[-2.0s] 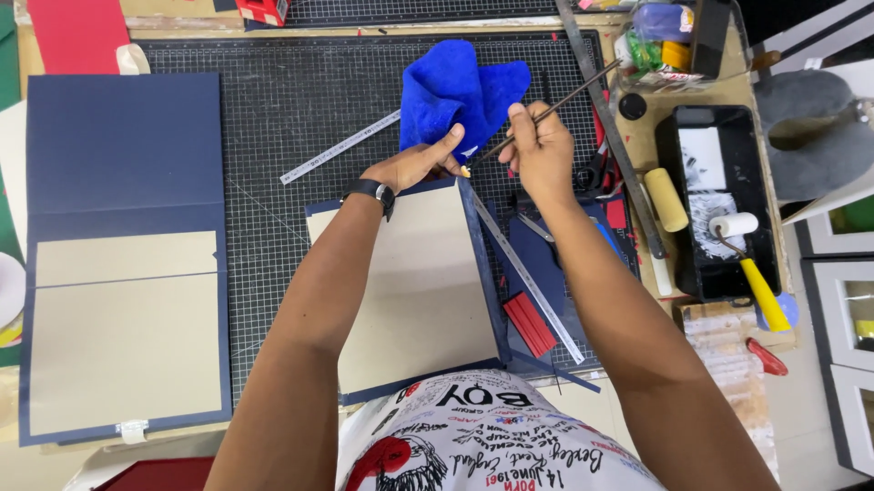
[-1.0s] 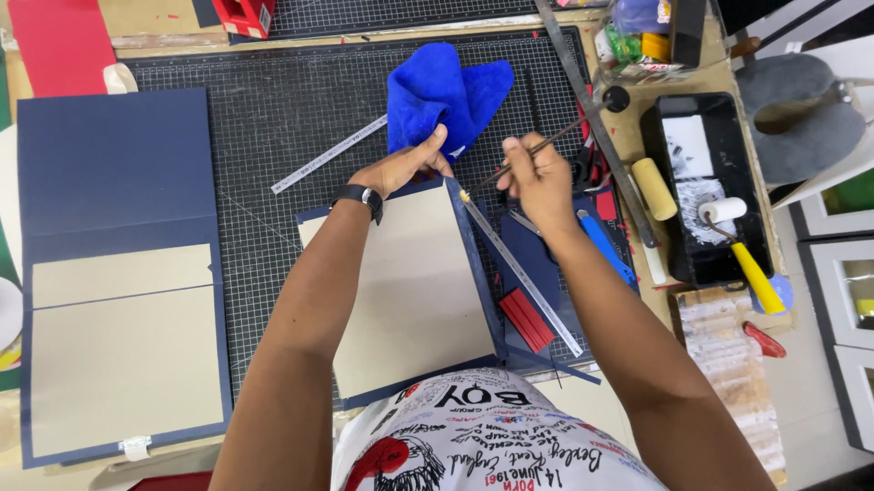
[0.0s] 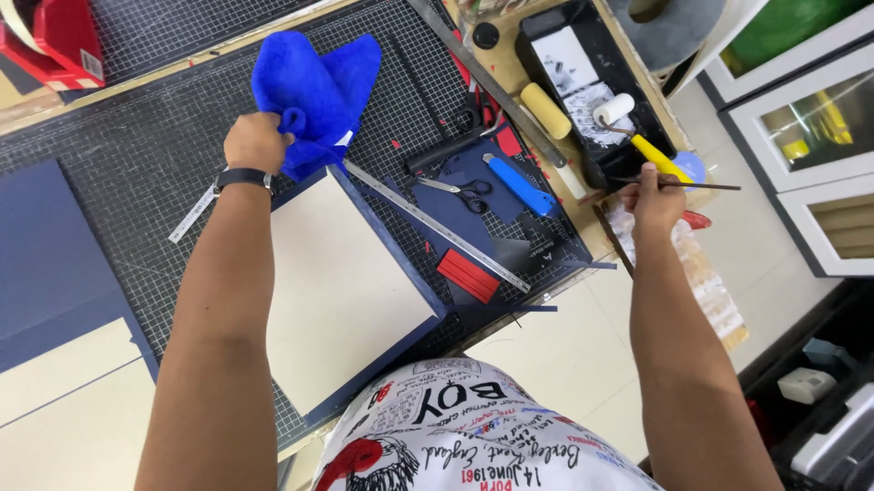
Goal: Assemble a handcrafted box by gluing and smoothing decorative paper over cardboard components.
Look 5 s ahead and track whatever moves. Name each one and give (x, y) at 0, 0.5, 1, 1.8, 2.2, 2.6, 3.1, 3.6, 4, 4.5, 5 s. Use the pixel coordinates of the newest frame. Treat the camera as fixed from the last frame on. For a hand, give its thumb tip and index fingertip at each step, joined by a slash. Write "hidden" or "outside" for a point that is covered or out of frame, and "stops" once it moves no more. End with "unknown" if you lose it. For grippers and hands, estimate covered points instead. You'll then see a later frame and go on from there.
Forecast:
blue cloth: (311, 98) (288, 113) stops
cardboard panel with navy paper edges: (336, 286) (336, 286) (315, 290) (313, 288) (315, 289) (313, 289) (314, 288) (320, 288) (317, 285) stops
red plastic squeegee: (468, 276) (468, 276) (443, 266) (432, 237) (449, 233) (442, 242) (405, 247) (343, 171) (367, 206) (476, 274) (447, 255)
left hand: (289, 137)/(280, 138) (282, 149)/(236, 118) (342, 272)/(323, 250) (340, 265)/(321, 251) (339, 265)/(321, 251) (338, 263)/(321, 247) (347, 268)/(323, 243) (349, 271)/(325, 248) (347, 268)/(321, 245) (337, 263)/(312, 233) (232, 302)/(143, 277)
right hand: (648, 163)/(638, 180) (525, 261)/(523, 257) (442, 278)/(444, 258) (430, 238)/(429, 232) (442, 222)/(437, 222) (450, 215)/(416, 234) (393, 263)/(390, 251) (331, 184)/(327, 168) (354, 225)/(350, 212) (470, 294)/(465, 284) (446, 252)/(437, 249)

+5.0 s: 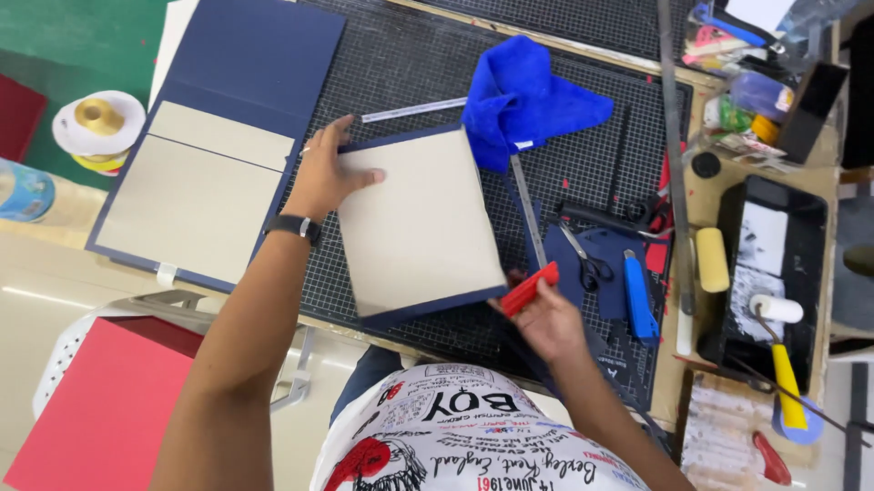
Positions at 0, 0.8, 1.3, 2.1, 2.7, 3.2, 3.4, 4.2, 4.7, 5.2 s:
cardboard panel with navy paper edges: (417, 225) (450, 267) (442, 271) (438, 253) (441, 250) (440, 254) (441, 252) (444, 248) stops
red plastic squeegee: (529, 289) (602, 224) (559, 198) (522, 199) (527, 213) (540, 208) (539, 220) (556, 213) (561, 196) (535, 210)
left hand: (379, 182)/(350, 120) (449, 258)/(483, 169) (465, 264)/(494, 200) (481, 237)/(493, 201) (494, 259)/(510, 177) (504, 257)/(501, 195) (505, 253)/(501, 197) (506, 251)/(503, 197) (506, 249)/(505, 196) (488, 244)/(491, 157)
right hand: (541, 279)/(536, 272) (605, 218)/(620, 207) (562, 210)/(561, 188) (537, 214)/(520, 196) (536, 232)/(521, 210) (559, 221)/(540, 200) (572, 225)/(550, 208) (565, 224)/(561, 208) (572, 210)/(566, 196) (548, 225)/(528, 208)

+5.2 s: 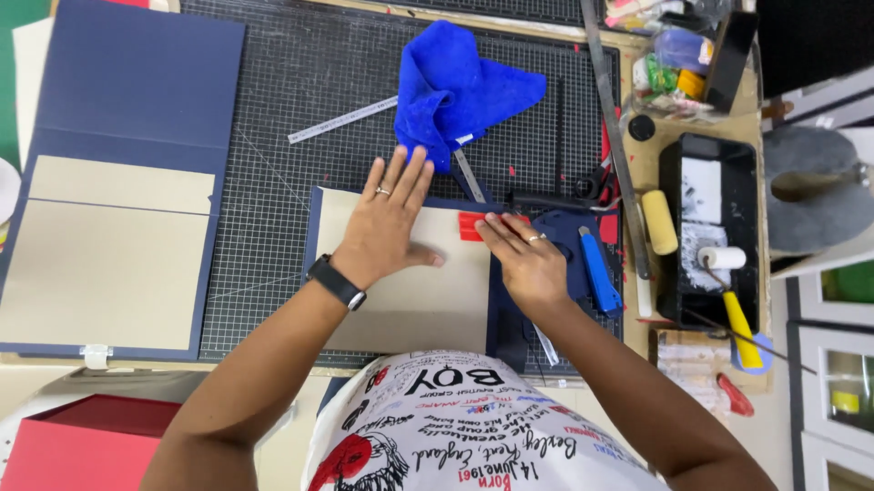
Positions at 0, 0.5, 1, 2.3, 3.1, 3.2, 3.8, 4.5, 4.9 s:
red plastic squeegee: (486, 226) (468, 216) (427, 198) (392, 217) (358, 197) (361, 195) (339, 204) (323, 225) (310, 208)
left hand: (444, 268)/(431, 176) (430, 252)/(416, 204) (417, 257)/(391, 201) (374, 267)/(323, 210) (372, 267)/(276, 209) (372, 270)/(277, 212) (372, 270)/(281, 213) (374, 271)/(279, 214) (375, 274)/(276, 219)
right hand: (502, 239)/(479, 225) (483, 233)/(460, 215) (451, 212)/(426, 197) (400, 231)/(373, 217) (371, 208)/(347, 194) (380, 211)/(355, 197) (366, 209)/(339, 201) (348, 220)/(319, 211) (336, 210)/(304, 203)

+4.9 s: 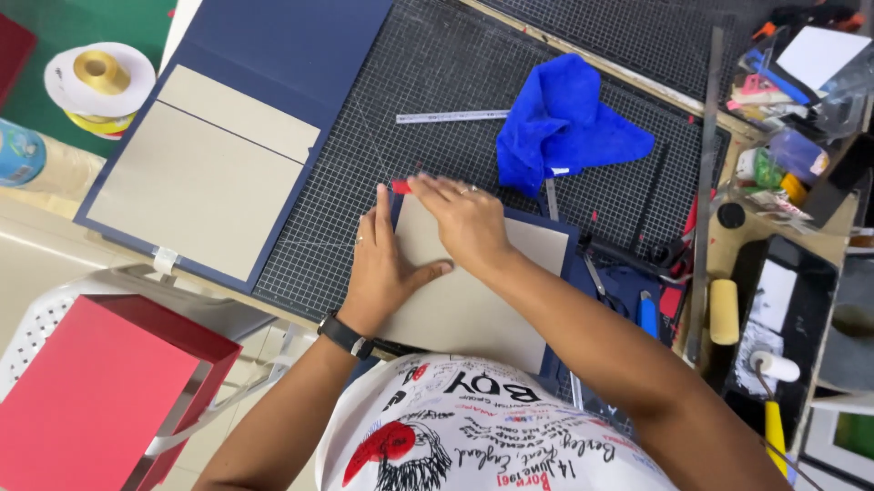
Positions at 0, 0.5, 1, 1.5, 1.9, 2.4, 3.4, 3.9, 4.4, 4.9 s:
cardboard panel with navy paper edges: (472, 282) (474, 280) (472, 283) (471, 280) (475, 277) (479, 272) (466, 221) stops
red plastic squeegee: (411, 187) (414, 185) (397, 195) (393, 175) (424, 186) (562, 186) (555, 229) (557, 218) (602, 249) (519, 146)
left hand: (451, 269)/(378, 188) (451, 268)/(376, 186) (452, 269)/(373, 186) (452, 266)/(369, 184) (452, 266)/(372, 184) (445, 346)/(443, 237) (481, 177)/(455, 127) (482, 178)/(460, 127) (484, 181)/(469, 128) (485, 184)/(468, 132)
right hand: (433, 197)/(408, 181) (421, 201)/(402, 182) (419, 188)/(400, 190) (409, 180)/(394, 175) (449, 195)/(424, 192) (578, 200)/(566, 188) (566, 233)/(553, 217) (566, 219)/(553, 209) (606, 258)/(596, 236) (524, 154)/(519, 145)

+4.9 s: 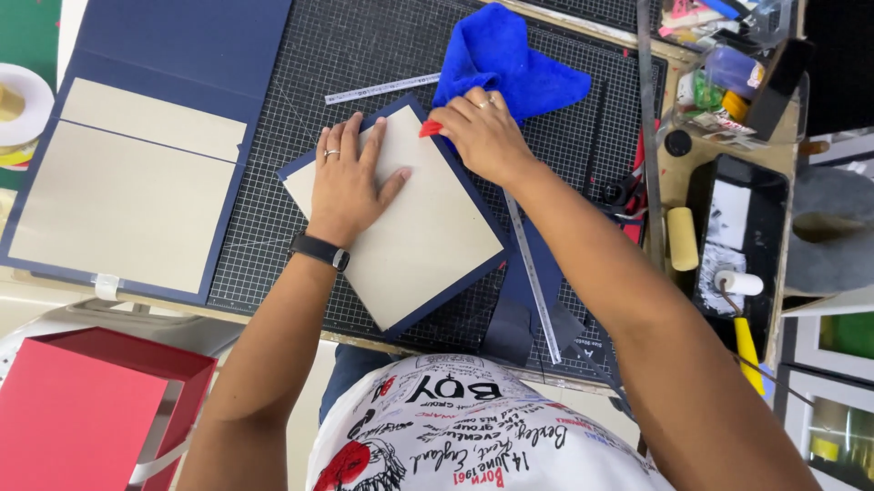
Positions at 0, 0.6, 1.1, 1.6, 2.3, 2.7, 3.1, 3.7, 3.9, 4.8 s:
red plastic squeegee: (434, 128) (441, 140) (509, 260) (405, 96) (415, 108) (423, 90) (416, 112) (415, 87) (403, 93) (509, 275)
right hand: (441, 136)/(435, 128) (449, 143)/(442, 134) (521, 253)/(508, 244) (415, 104)/(406, 94) (421, 108)/(413, 98) (435, 101)/(425, 86) (429, 119)/(413, 102) (417, 104)/(399, 89) (413, 102)/(394, 89) (537, 267)/(513, 259)

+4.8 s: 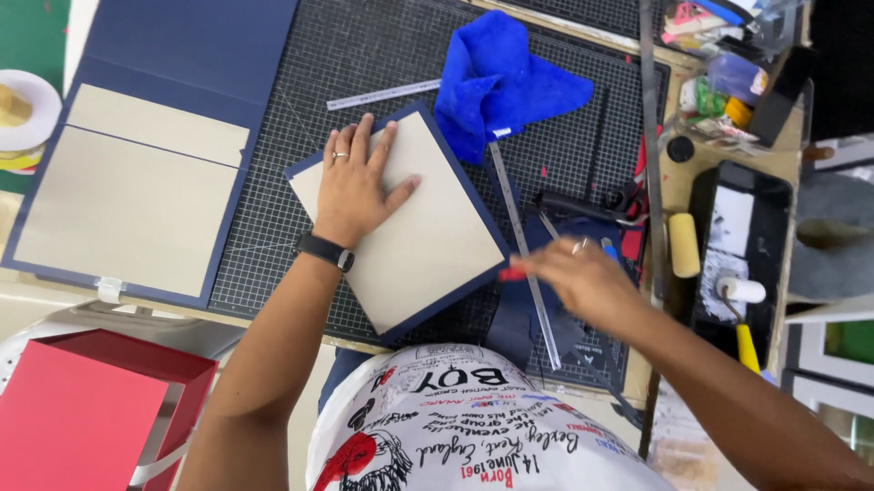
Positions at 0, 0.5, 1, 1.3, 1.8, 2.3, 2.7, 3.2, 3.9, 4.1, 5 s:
red plastic squeegee: (513, 274) (434, 133) (509, 258) (492, 215) (517, 246) (516, 249) (427, 105) (497, 248) (497, 251) (505, 240) (512, 221)
right hand: (541, 266)/(517, 258) (444, 137)/(424, 110) (514, 250)/(489, 224) (500, 220)/(480, 194) (522, 247)/(502, 225) (523, 248)/(503, 227) (436, 115)/(419, 93) (508, 248)/(483, 232) (505, 249)/(482, 232) (510, 246)/(491, 225) (500, 230)/(499, 199)

